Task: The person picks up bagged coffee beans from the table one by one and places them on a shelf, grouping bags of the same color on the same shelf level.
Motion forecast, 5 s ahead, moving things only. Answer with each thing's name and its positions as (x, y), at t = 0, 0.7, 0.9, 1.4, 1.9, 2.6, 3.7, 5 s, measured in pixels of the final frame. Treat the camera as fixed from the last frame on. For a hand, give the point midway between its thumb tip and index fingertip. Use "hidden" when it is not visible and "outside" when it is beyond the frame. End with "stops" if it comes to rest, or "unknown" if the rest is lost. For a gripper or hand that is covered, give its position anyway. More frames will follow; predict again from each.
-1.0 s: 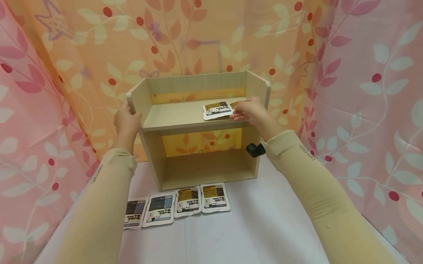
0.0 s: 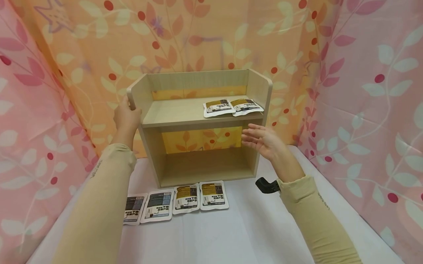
right hand: (248, 127) (246, 143) (245, 147) (243, 155) (242, 162) (238, 174) (237, 191) (225, 201)

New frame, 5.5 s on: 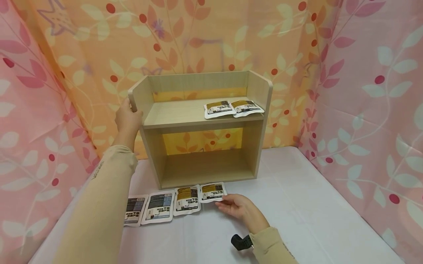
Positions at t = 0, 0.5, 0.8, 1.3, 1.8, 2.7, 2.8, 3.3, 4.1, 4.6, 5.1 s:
yellow and white coffee bag: (213, 192) (213, 193) (214, 192) (213, 190) (214, 185) (212, 179) (212, 179) (211, 176) (209, 170) (209, 168) (208, 163)
right hand: (221, 199) (222, 198) (222, 197) (223, 195) (224, 189) (224, 184) (224, 184) (223, 182) (223, 176) (222, 174) (222, 170)

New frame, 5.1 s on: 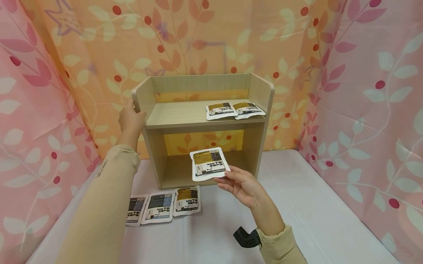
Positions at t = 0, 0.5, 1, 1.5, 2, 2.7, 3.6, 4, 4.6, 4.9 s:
yellow and white coffee bag: (210, 164) (207, 159) (204, 152) (201, 146) (199, 141) (196, 132) (193, 123) (192, 119) (192, 112) (193, 110)
right hand: (223, 171) (222, 166) (219, 159) (216, 153) (214, 147) (209, 138) (205, 126) (203, 121) (200, 110) (199, 106)

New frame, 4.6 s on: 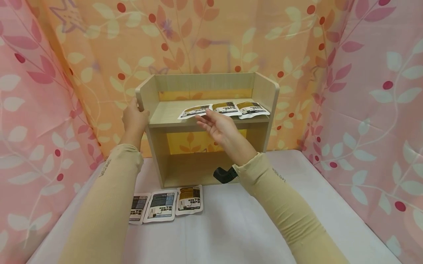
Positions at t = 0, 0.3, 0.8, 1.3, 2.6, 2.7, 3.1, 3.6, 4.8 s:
right hand: (204, 109) (203, 105) (205, 104) (209, 106) (212, 112) (213, 114) (218, 121) (221, 136) (219, 167)

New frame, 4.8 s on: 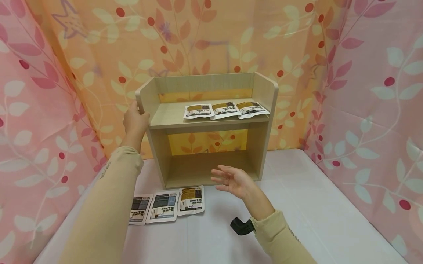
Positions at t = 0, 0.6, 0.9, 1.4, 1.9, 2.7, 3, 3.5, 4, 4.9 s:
right hand: (219, 167) (218, 178) (217, 180) (216, 188) (215, 197) (207, 206) (204, 207) (200, 209) (200, 208) (203, 208)

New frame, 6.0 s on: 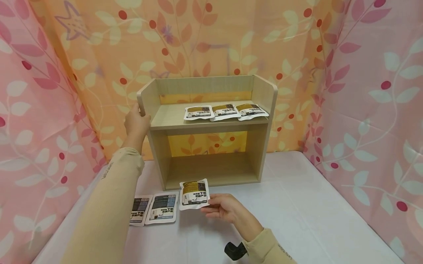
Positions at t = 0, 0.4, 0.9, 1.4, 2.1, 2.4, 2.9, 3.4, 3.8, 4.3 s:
yellow and white coffee bag: (194, 194) (194, 191) (196, 186) (198, 180) (198, 171) (198, 166) (197, 162) (195, 156) (194, 148) (192, 138)
right hand: (205, 201) (205, 199) (208, 193) (211, 188) (212, 179) (213, 174) (212, 170) (212, 163) (209, 156) (207, 145)

